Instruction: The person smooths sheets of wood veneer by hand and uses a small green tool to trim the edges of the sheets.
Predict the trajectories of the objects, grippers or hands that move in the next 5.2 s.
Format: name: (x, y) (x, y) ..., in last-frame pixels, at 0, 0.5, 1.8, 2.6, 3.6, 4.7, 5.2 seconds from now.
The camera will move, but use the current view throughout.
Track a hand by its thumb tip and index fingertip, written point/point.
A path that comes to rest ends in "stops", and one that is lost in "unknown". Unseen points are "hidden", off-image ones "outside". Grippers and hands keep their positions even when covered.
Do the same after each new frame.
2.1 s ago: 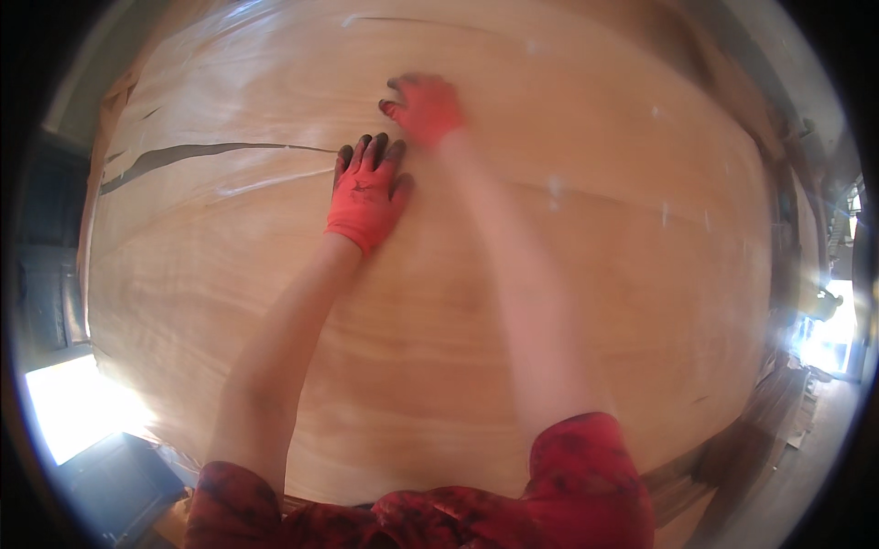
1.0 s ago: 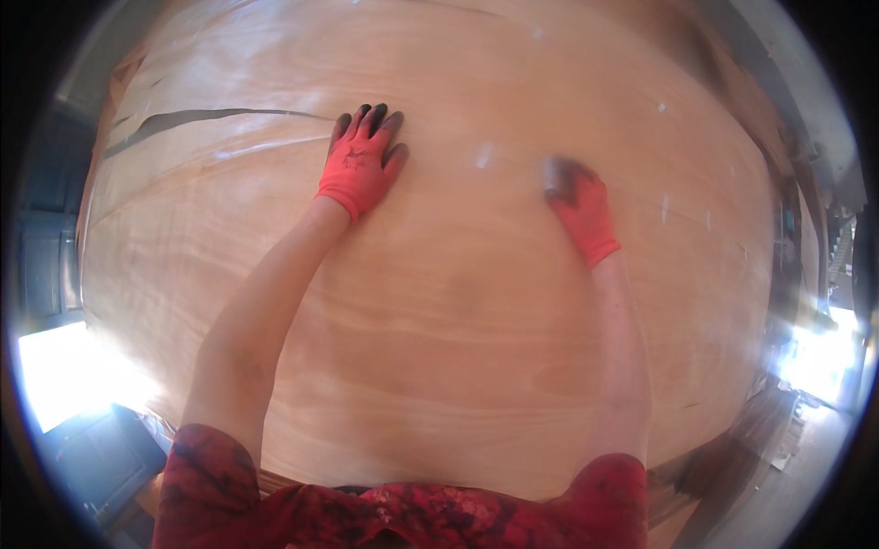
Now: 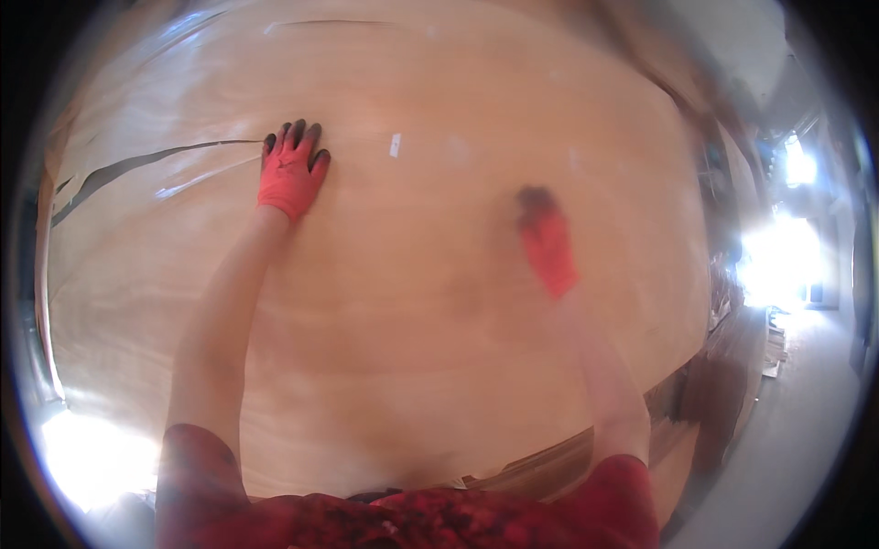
left hand: (319, 155)/(310, 127) (345, 153)/(341, 126) (382, 140)/(381, 115) (374, 140)/(375, 115) (368, 154)/(366, 122) (673, 406)/(681, 389) (703, 326)/(707, 308)
right hand: (518, 214)/(517, 189) (585, 171)/(585, 154) (637, 169)/(641, 160) (637, 176)/(634, 168) (672, 382)/(677, 371) (696, 421)/(698, 414) (726, 379)/(729, 369)

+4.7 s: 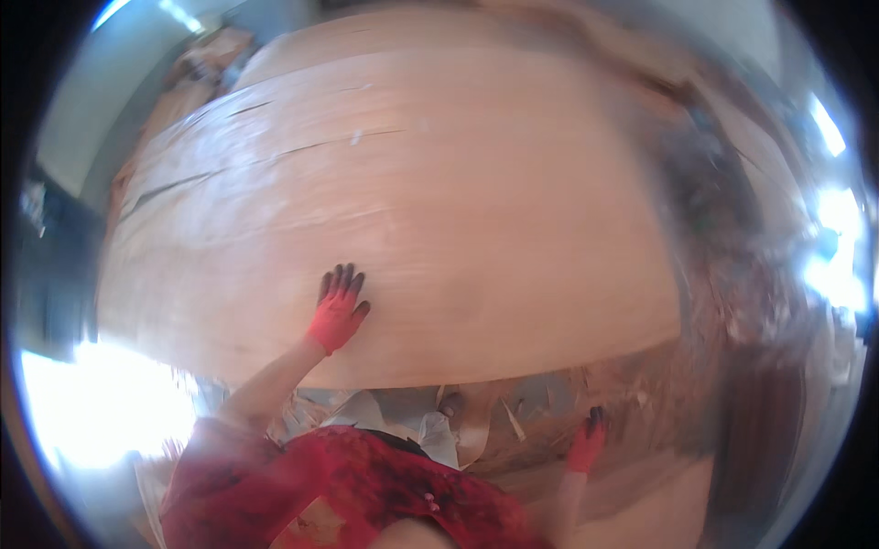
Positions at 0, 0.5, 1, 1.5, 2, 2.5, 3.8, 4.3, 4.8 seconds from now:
left hand: (367, 304)/(362, 274) (451, 218)/(442, 192) (523, 133)/(528, 112) (533, 124)/(539, 107) (534, 123)/(532, 108) (540, 119)/(540, 105) (472, 216)/(463, 194) (476, 211)/(466, 189) (483, 217)/(472, 196)
right hand: (590, 422)/(596, 411) (633, 339)/(641, 323) (576, 155)/(581, 133) (540, 134)/(545, 114) (539, 136)/(539, 121) (542, 136)/(541, 123) (549, 117)/(551, 104) (570, 137)/(577, 124) (635, 201)/(645, 189)

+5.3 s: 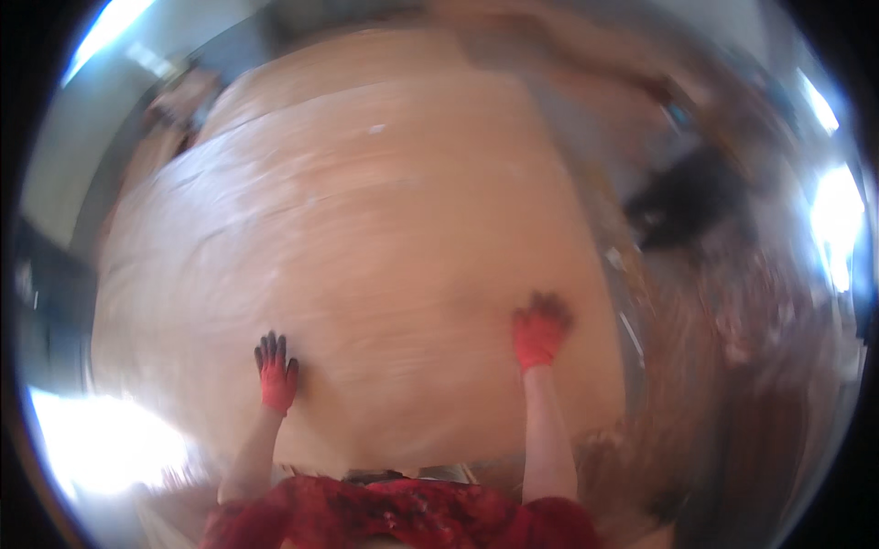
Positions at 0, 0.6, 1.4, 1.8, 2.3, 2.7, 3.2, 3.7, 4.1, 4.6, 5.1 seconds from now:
left hand: (290, 359)/(280, 334) (216, 472)/(201, 462) (177, 489)/(181, 487) (134, 461)/(137, 460) (110, 442)/(113, 441) (95, 412)/(98, 412) (89, 373)/(91, 372) (89, 318)/(91, 316) (93, 274)/(97, 273) (111, 212)/(113, 206) (126, 194)/(129, 185)
right hand: (523, 313)/(541, 296) (483, 363)/(511, 346) (154, 343)/(150, 327) (120, 343)/(115, 331) (102, 339)/(101, 330) (102, 340)/(100, 329) (101, 334)/(101, 324) (99, 305)/(98, 301) (101, 305)/(102, 301) (98, 291)/(97, 288) (111, 258)/(111, 259)

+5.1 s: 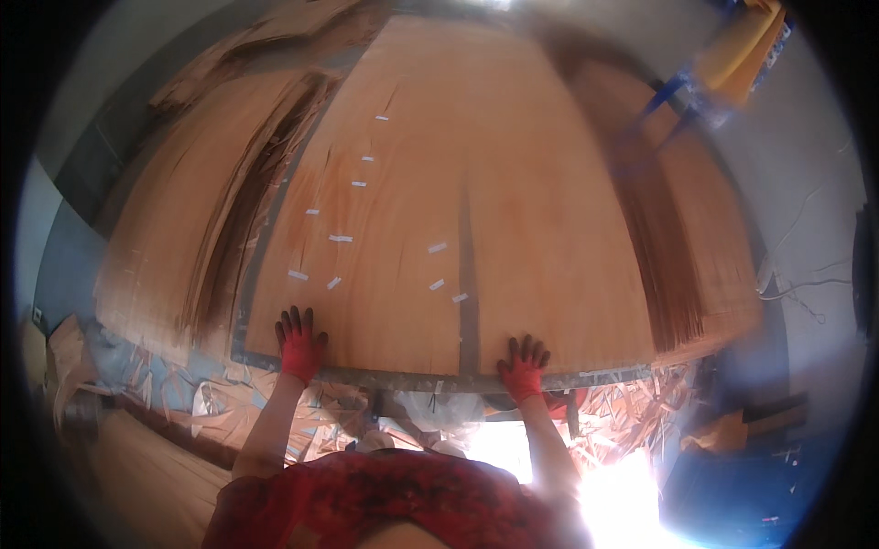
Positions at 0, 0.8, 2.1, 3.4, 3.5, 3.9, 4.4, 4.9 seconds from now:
left hand: (323, 334)/(307, 307) (329, 322)/(319, 294) (314, 305)/(308, 278) (318, 285)/(315, 261) (334, 283)/(335, 259) (410, 304)/(421, 284) (504, 331)/(514, 311) (518, 307)/(533, 299)
right hand: (501, 364)/(515, 340) (503, 377)/(521, 355) (489, 365)/(509, 345) (483, 421)/(501, 409) (467, 451)/(482, 442) (436, 518)/(440, 519) (446, 527)/(441, 526) (353, 508)/(347, 503)

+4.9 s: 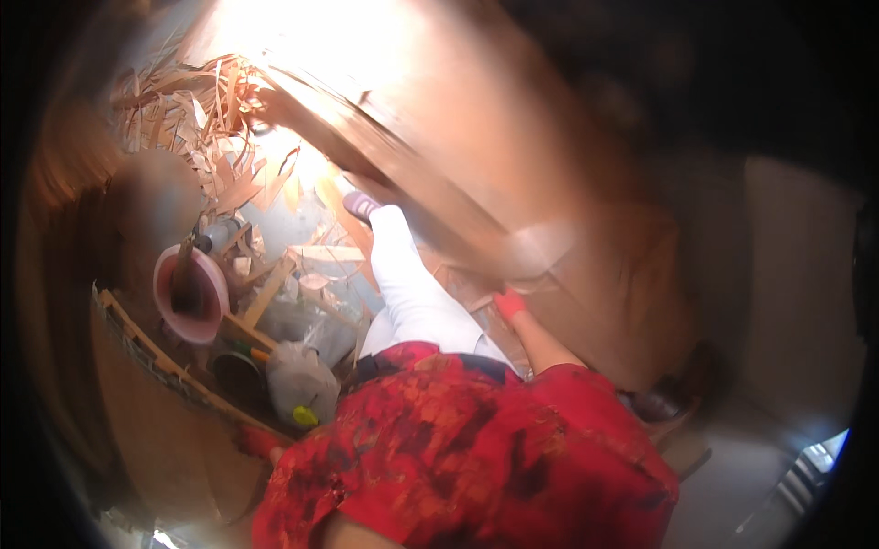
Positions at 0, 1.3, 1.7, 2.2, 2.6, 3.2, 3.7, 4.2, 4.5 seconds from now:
long thin strip of wood veneer: (536, 251) (521, 248) (577, 312) (553, 404) (512, 437) (442, 404) (428, 414) (441, 413) (435, 435)
left hand: (245, 422)/(231, 423) (448, 452)/(434, 453) (553, 388)/(558, 374) (524, 474)/(535, 470) (480, 471)/(484, 459) (457, 440)/(460, 427) (435, 451)/(433, 440) (452, 457)/(452, 441) (446, 470)/(444, 454)
right hand: (496, 294)/(497, 292) (576, 259)/(565, 259) (614, 344)/(593, 338) (607, 405)/(587, 409) (562, 468)/(558, 462) (324, 361)/(308, 335) (288, 351)/(273, 312) (344, 317)/(343, 308) (569, 401)/(570, 394)

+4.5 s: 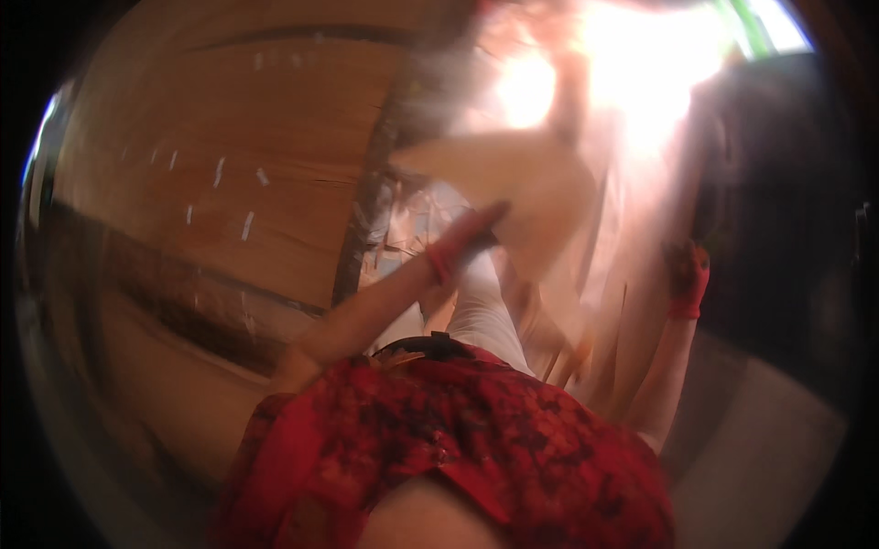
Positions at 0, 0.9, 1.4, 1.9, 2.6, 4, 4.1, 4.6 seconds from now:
long thin strip of wood veneer: (529, 189) (538, 212) (509, 194) (297, 125) (141, 105) (161, 134) (153, 141) (150, 112)
green and yellow utility knife: (694, 258) (544, 337) (644, 343) (645, 293) hidden (208, 104) (205, 100) (266, 50)
left hand: (501, 217)/(512, 210) (531, 334)/(564, 293) (387, 321)/(410, 276) (160, 215)/(179, 180) (116, 231)/(132, 205) (209, 191)/(230, 165) (233, 244)/(246, 211) (120, 129)/(126, 109)
right hand: (689, 252)/(690, 250) (550, 321)/(532, 308) (625, 328)/(632, 318) (625, 294)/(648, 279) outside (202, 138)/(209, 124) (199, 138)/(209, 122) (269, 89)/(264, 76)

